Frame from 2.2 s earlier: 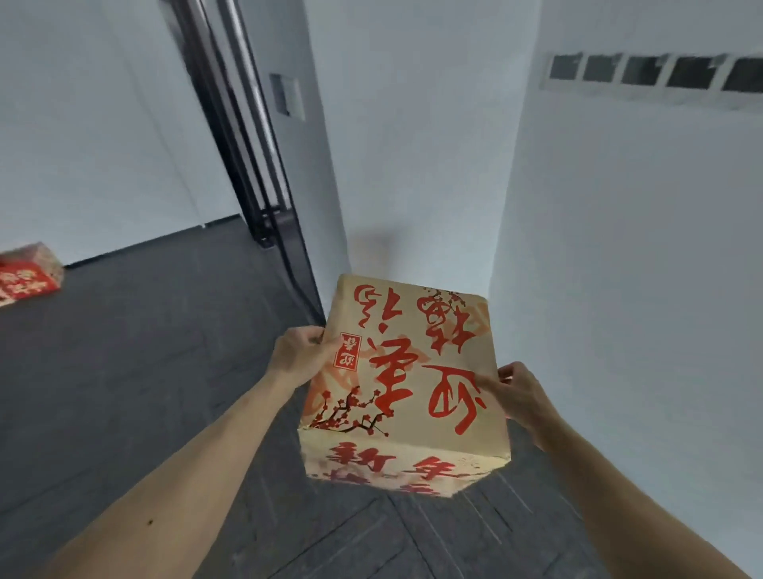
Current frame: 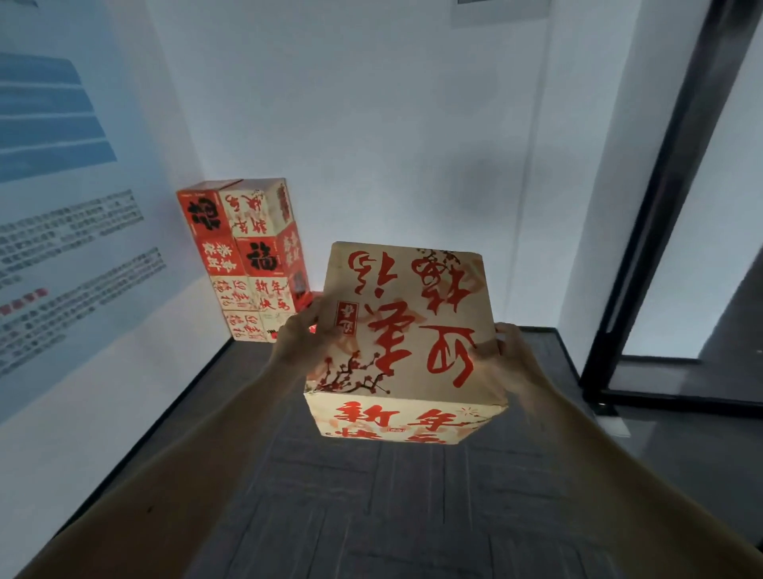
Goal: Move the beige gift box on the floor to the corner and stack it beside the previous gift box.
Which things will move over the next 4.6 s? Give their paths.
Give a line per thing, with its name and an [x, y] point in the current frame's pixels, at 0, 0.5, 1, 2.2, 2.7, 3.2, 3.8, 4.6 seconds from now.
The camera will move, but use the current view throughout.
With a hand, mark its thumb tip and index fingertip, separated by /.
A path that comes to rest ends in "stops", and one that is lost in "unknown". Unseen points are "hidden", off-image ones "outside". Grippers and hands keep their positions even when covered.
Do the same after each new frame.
beige gift box with red calligraphy: [405, 340] [349, 253] [336, 221] [310, 235] [314, 257] [312, 256] [311, 256] [310, 232]
left hand: [341, 332]/[337, 308] [314, 244]/[310, 240] [315, 224]/[308, 215] [296, 260]/[300, 251] [299, 281]/[301, 272] [294, 276]/[301, 271] [296, 277]/[302, 272] [344, 240]/[346, 240]
right hand: [459, 351]/[467, 338] [382, 255]/[396, 250] [363, 229]/[375, 227] [330, 254]/[337, 253] [334, 273]/[335, 271] [328, 270]/[330, 269] [326, 269]/[330, 268] [363, 244]/[364, 247]

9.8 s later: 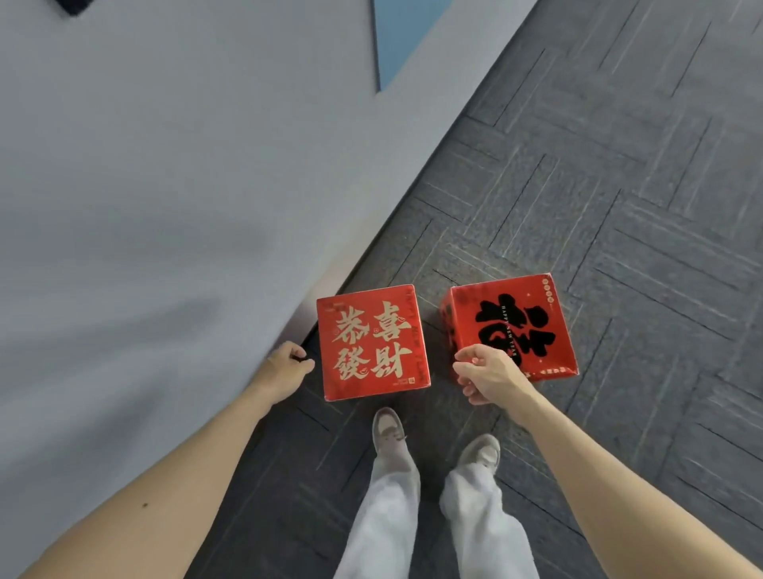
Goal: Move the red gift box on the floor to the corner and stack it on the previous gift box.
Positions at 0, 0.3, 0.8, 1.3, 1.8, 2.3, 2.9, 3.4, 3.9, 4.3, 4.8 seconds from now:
red gift box with cream calligraphy: [372, 341] [372, 341] [374, 348] [376, 354] [353, 385] outside hidden hidden hidden hidden hidden
left hand: [312, 361]/[307, 357] [336, 330]/[328, 324] [339, 334]/[321, 334] [341, 344]/[333, 346] [300, 380]/[299, 388] outside unknown
right hand: [458, 363]/[456, 358] [438, 335]/[438, 333] [410, 333]/[423, 323] [408, 337]/[410, 333] [387, 349]/[387, 343] outside/[151, 570] unknown

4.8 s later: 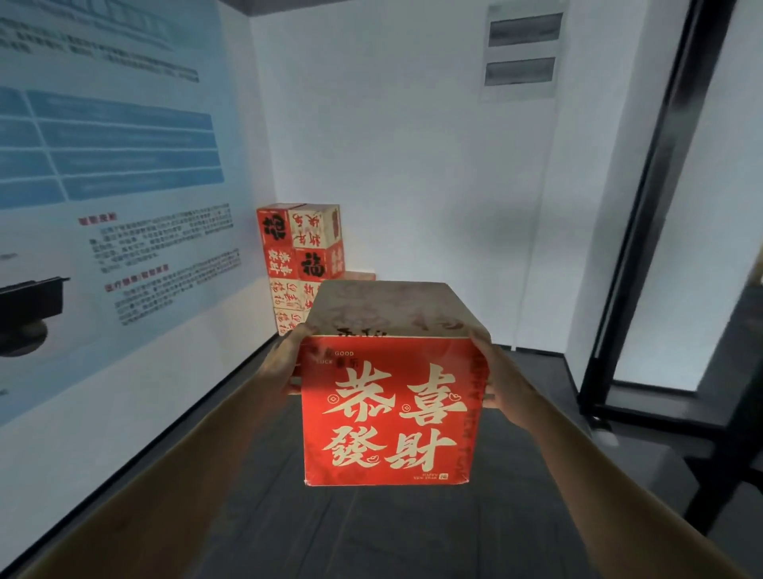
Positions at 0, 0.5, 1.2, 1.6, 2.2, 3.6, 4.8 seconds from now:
red gift box with cream calligraphy: [392, 382] [350, 270] [363, 229] [355, 221] [352, 219] [347, 231] [345, 234]
left hand: [313, 326]/[322, 344] [305, 249]/[308, 258] [340, 228]/[340, 232] [335, 222]/[335, 226] [337, 230]/[338, 234] [339, 248]/[341, 245] [357, 238]/[356, 240]
right hand: [466, 330]/[453, 350] [390, 253]/[385, 267] [387, 227]/[385, 233] [373, 222]/[372, 227] [365, 228]/[367, 231] [359, 248]/[361, 245] [368, 241]/[367, 241]

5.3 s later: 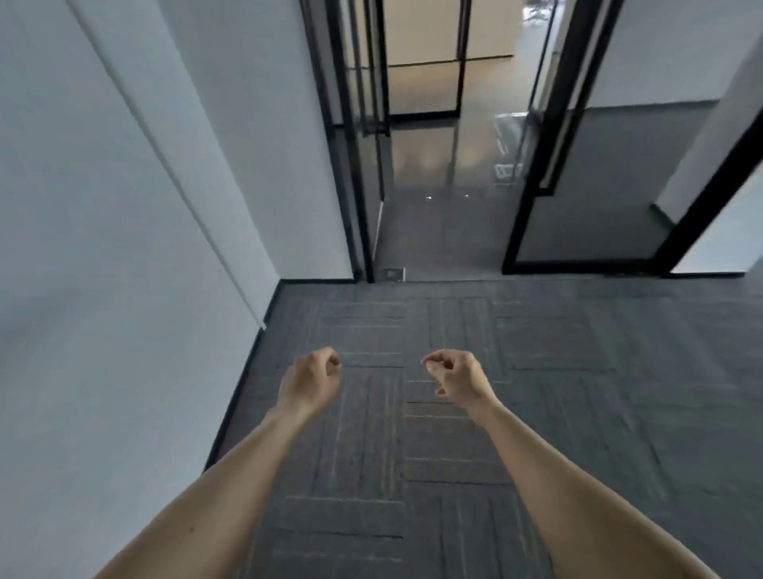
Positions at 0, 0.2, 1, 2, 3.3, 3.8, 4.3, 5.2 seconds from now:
left hand: [339, 368]/[339, 369] [458, 319]/[459, 328] outside outside outside outside outside outside
right hand: [432, 366]/[422, 369] [572, 352]/[562, 354] outside outside outside outside outside outside

